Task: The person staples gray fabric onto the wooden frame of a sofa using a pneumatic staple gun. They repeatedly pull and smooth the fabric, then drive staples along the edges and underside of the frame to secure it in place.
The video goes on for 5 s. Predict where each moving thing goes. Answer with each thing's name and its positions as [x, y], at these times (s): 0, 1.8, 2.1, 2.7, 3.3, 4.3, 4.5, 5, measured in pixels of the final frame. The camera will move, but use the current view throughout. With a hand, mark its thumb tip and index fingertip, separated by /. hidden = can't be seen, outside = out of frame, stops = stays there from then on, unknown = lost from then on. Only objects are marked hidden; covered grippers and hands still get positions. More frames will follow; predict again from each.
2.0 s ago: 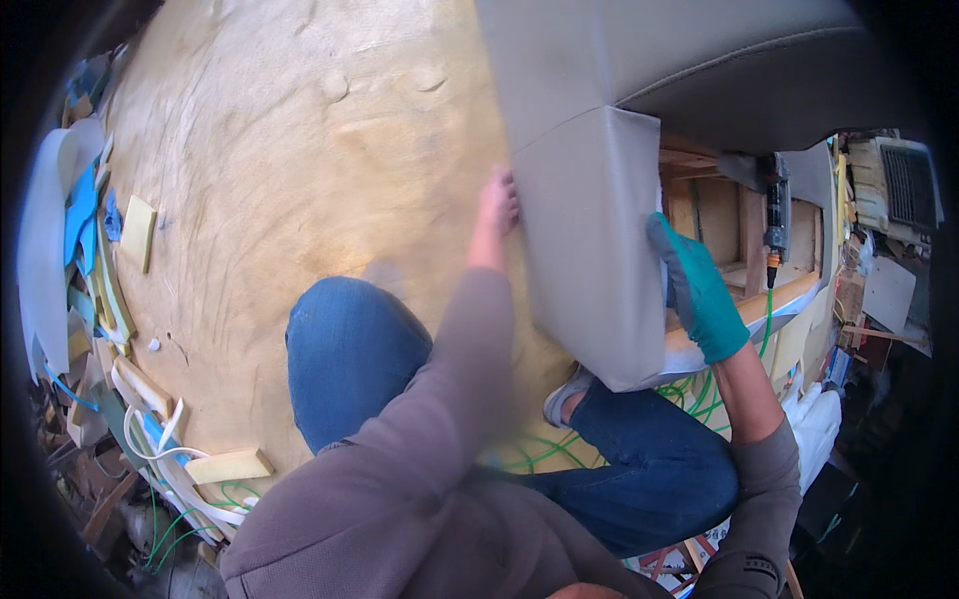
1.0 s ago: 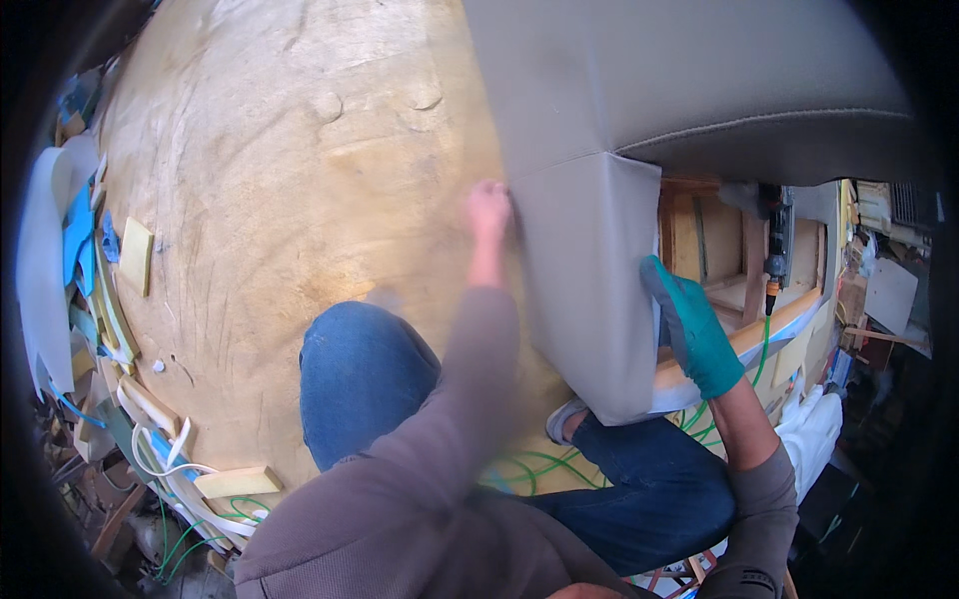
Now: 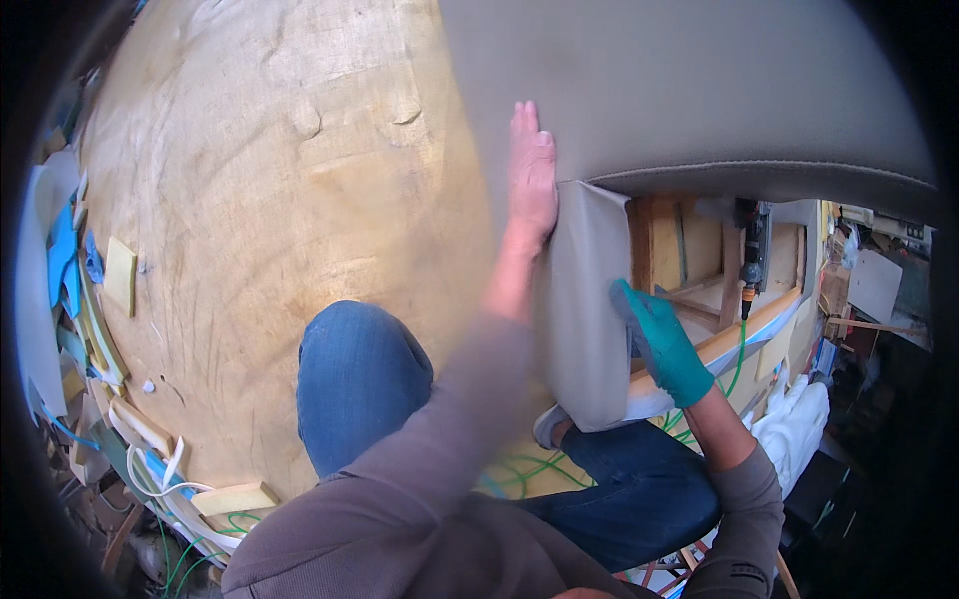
gray upholstery fabric: [586, 299] [576, 299] [578, 300] [566, 295] [560, 292] [577, 299] stops
left hand: [545, 135]/[528, 104] [523, 143]/[512, 126] stops
right hand: [619, 299]/[605, 299] [613, 211]/[619, 208] [627, 218]/[630, 214] [621, 208]/[618, 209] [605, 208]/[620, 199] [620, 211]/[623, 194] [624, 207]/[623, 201] [620, 197]/[610, 194]

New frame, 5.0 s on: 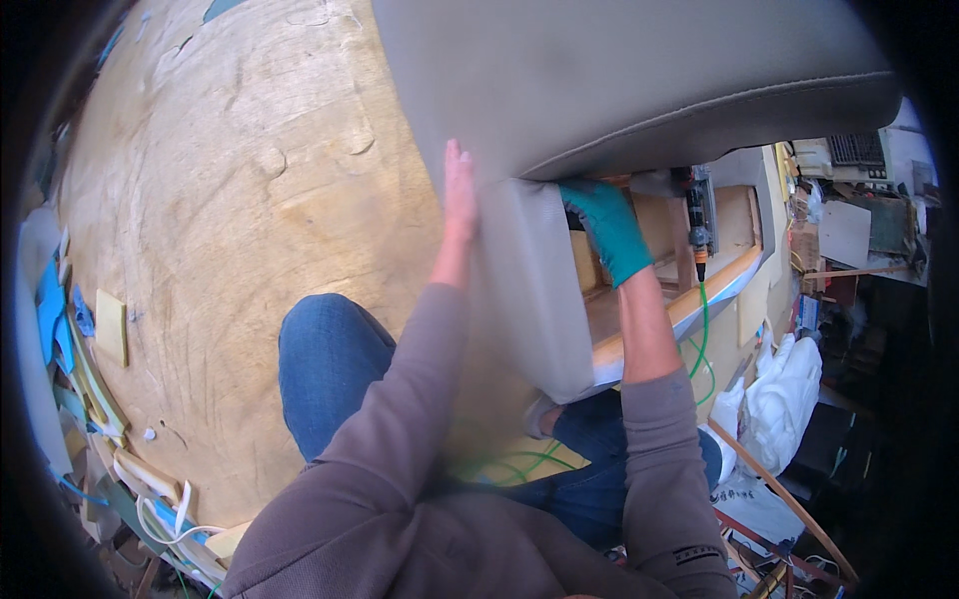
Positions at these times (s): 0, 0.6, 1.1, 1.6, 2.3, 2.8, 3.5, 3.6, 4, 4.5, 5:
pneumatic staple gun: [700, 207] [700, 207] [700, 207] [685, 190] [627, 220] [590, 200] [610, 203] [643, 207] [668, 247] [613, 229] [619, 206]
gray upholstery fabric: [536, 288] [530, 287] [525, 290] [519, 291] [535, 292] [535, 299] [537, 295] [538, 294] [548, 313] [533, 292] [552, 305]
left hand: [466, 153]/[463, 142] [479, 183]/[463, 163] [502, 179]/[457, 151] [502, 176]/[458, 143] [515, 181]/[469, 148] [523, 181]/[471, 146] [513, 176]/[464, 142] [508, 189]/[455, 141] [557, 288]/[535, 224] [591, 329]/[565, 261] [543, 273]/[543, 227]
right hand: [560, 189]/[551, 188] [544, 184]/[536, 186] [536, 184]/[528, 181] [675, 207]/[687, 195] [622, 247]/[613, 225] [583, 227]/[585, 224] [599, 224]/[601, 221] [634, 235]/[636, 233] [656, 284]/[659, 269] [609, 261]/[615, 251] [618, 243]/[618, 219]

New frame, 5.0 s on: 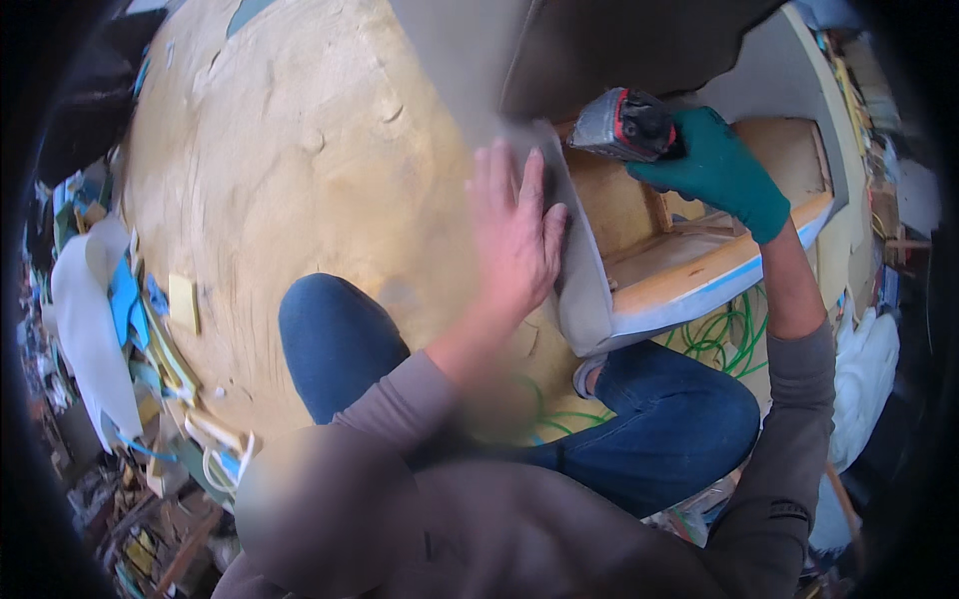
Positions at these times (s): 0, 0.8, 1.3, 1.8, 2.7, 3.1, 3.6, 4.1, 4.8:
pneumatic staple gun: [626, 130] [613, 169] [649, 220] [639, 247] [641, 328] [636, 329] [761, 329] [648, 374] [616, 370]
gray upholstery fabric: [569, 247] [554, 230] [551, 220] [551, 234] [556, 252] [550, 246] [557, 251] [543, 265] [539, 262]
left hand: [559, 213]/[550, 163] [576, 209]/[546, 163] [592, 299]/[567, 259] [591, 308]/[571, 268] [591, 341]/[586, 320] [590, 333]/[586, 322] [600, 342]/[603, 332] [576, 317]/[567, 312] [575, 313]/[568, 306]
right hand: [632, 173]/[638, 149] [630, 196]/[621, 170] [666, 240]/[648, 211] [659, 257]/[649, 240] [664, 338]/[665, 312] [661, 338]/[648, 313] [746, 358]/[747, 366] [636, 407]/[643, 398] [598, 399]/[598, 399]

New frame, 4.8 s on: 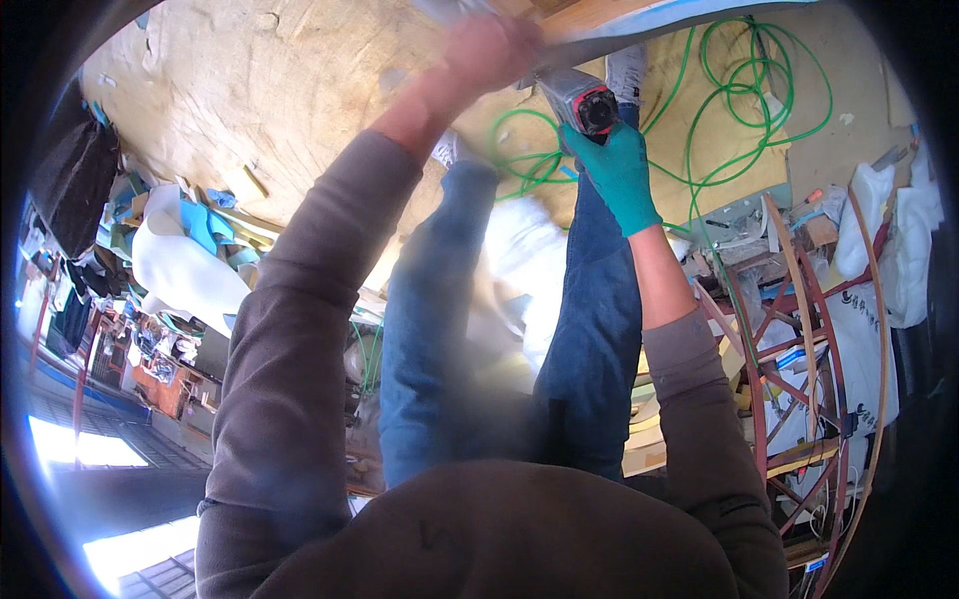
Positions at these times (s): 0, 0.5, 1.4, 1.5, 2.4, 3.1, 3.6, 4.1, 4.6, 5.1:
pneumatic staple gun: [580, 102] [565, 103] [553, 100] [549, 101] [734, 190] [759, 183] [805, 202] [854, 118] [850, 101] [821, 39]
gray upholstery fabric: [477, 21] [476, 23] [487, 24] [492, 22] [697, 24] outside outside outside [717, 3] outside
left hand: [528, 54]/[525, 49] [535, 49]/[534, 47] [497, 47]/[501, 42] [499, 51]/[503, 44] [744, 11]/outside outside outside [759, 10]/[753, 5] outside outside
right hand: [558, 130]/[569, 131] [543, 129]/[552, 133] [525, 125]/[540, 126] [525, 124]/[538, 128] [725, 208]/[732, 205] [754, 200]/[750, 199] [797, 221]/[797, 218] [853, 139]/[852, 139] [852, 125]/[848, 119] [820, 62]/[819, 63]

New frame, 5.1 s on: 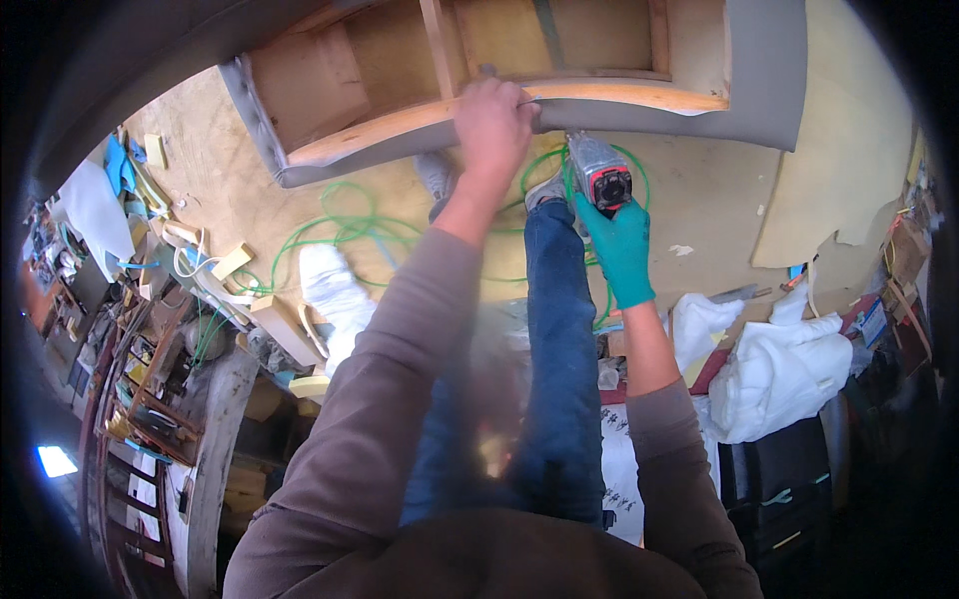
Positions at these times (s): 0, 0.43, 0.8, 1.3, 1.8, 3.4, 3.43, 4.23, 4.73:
pneumatic staple gun: [601, 174] [581, 146] [580, 136] [571, 134] [574, 174] outside outside [319, 104] [300, 114]
gray upholstery fabric: [517, 123] [513, 124] [513, 125] [507, 130] [455, 134] [424, 138] [424, 138] [413, 131] [424, 119]
left hand: [535, 108]/[521, 105] [529, 106]/[503, 84] [529, 108]/[511, 90] [532, 109]/[516, 89] [373, 156]/[364, 142] [357, 168]/[352, 169] [353, 168]/[346, 171] [334, 137]/[310, 150] [342, 120]/[309, 136]
right hand: [575, 198]/[587, 198] [553, 174]/[562, 178] [550, 162]/[564, 155] [543, 159]/[558, 159] [546, 198]/[554, 209] outside outside [327, 98]/[314, 102] [309, 105]/[299, 112]

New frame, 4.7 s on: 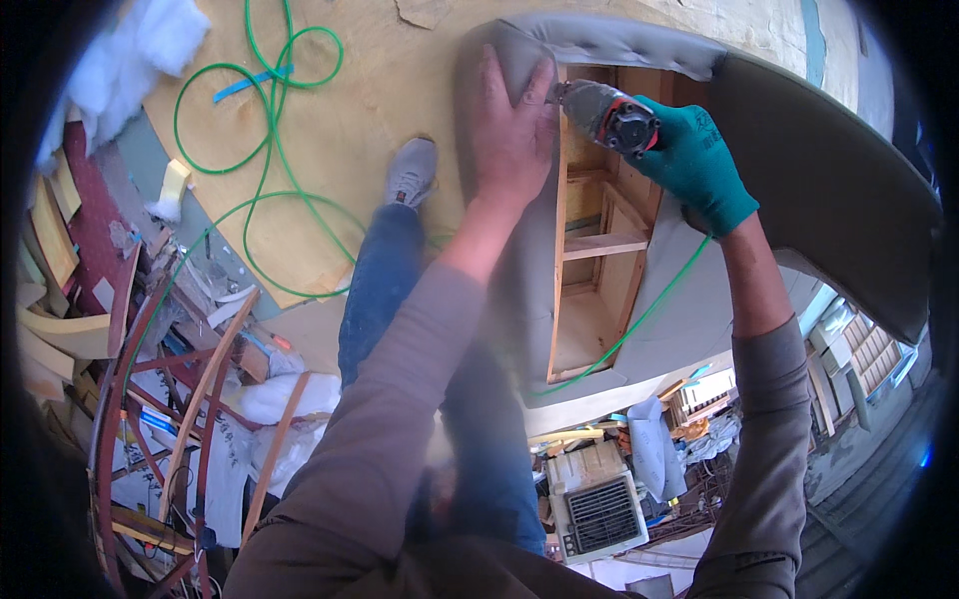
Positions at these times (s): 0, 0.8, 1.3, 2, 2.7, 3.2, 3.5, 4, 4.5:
pneumatic staple gun: [611, 117] [627, 159] [594, 168] [589, 227] [605, 264] [577, 259] [595, 288] [568, 290] [558, 312]
gray upholstery fabric: [527, 210] [529, 224] [530, 227] [525, 229] [525, 237] [523, 233] [521, 243] [519, 244] [513, 237]
left hand: [547, 111]/[547, 63] [541, 152]/[536, 105] [546, 154]/[546, 114] [541, 204]/[545, 162] [539, 224]/[535, 188] [538, 231]/[543, 196] [535, 256]/[539, 222] [531, 271]/[533, 235] [524, 286]/[529, 252]
right hand: [622, 149]/[614, 117] [629, 181]/[627, 154] [609, 189]/[613, 173] [603, 244]/[600, 216] [611, 277]/[610, 252] [594, 266]/[593, 248] [604, 301]/[604, 277] [584, 300]/[588, 284] [572, 318]/[574, 304]

